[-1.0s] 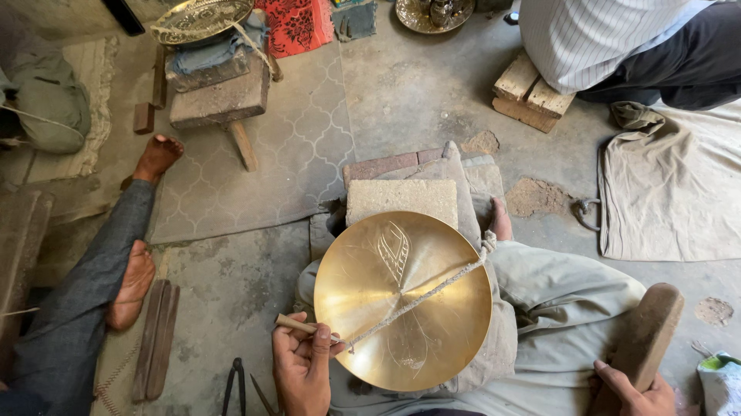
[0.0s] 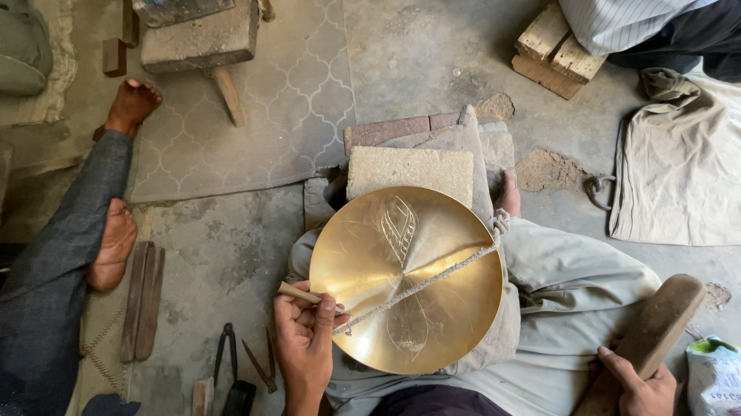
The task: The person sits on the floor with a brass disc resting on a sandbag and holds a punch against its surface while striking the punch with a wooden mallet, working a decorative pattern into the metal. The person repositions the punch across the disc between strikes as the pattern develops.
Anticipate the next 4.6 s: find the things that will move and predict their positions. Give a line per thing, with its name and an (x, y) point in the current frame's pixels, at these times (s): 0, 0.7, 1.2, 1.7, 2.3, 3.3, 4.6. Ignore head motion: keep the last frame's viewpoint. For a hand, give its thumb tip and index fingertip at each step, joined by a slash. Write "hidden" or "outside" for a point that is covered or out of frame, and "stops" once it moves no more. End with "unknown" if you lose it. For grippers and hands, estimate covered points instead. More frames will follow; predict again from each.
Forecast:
metal punch: (307, 297) (365, 187) (370, 189) hidden hidden (455, 219) (444, 194)
wooden mallet: (646, 341) (620, 302) (502, 167) (414, 172) (426, 159) (554, 264) (526, 225)
left hand: (328, 299)/(313, 285) (387, 195)/(371, 185) (392, 194)/(374, 185) (398, 198)/(384, 195) (403, 196)/(388, 191) (435, 212)/(443, 211) (419, 201)/(434, 188)
right hand: (599, 339)/(604, 338) (577, 318)/(612, 307) (536, 208)/(547, 169) (470, 169)/(451, 138) (494, 165)/(480, 138) (538, 298)/(551, 270) (560, 246)/(548, 222)

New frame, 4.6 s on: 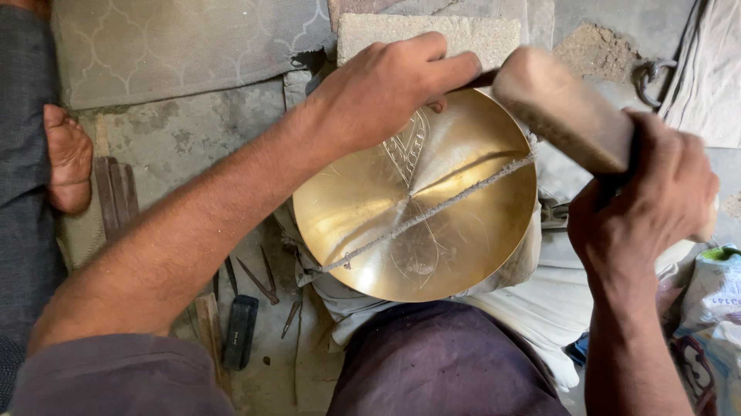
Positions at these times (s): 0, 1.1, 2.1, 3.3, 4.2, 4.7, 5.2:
metal punch: (478, 80) (358, 83) (377, 69) (466, 54) (376, 80) (378, 66) (453, 55)
wooden mallet: (591, 125) outside outside (712, 39) (479, 7) outside (652, 56)
left hand: (441, 91)/(465, 70) (389, 74)/(367, 83) (407, 65)/(384, 67) (428, 66)/(451, 39) (401, 71)/(375, 80) (406, 71)/(379, 56) (428, 79)/(446, 38)
right hand: (631, 153)/(635, 119) (674, 31)/outside outside (690, 83)/(704, 52) outside outside (654, 127)/(663, 94)

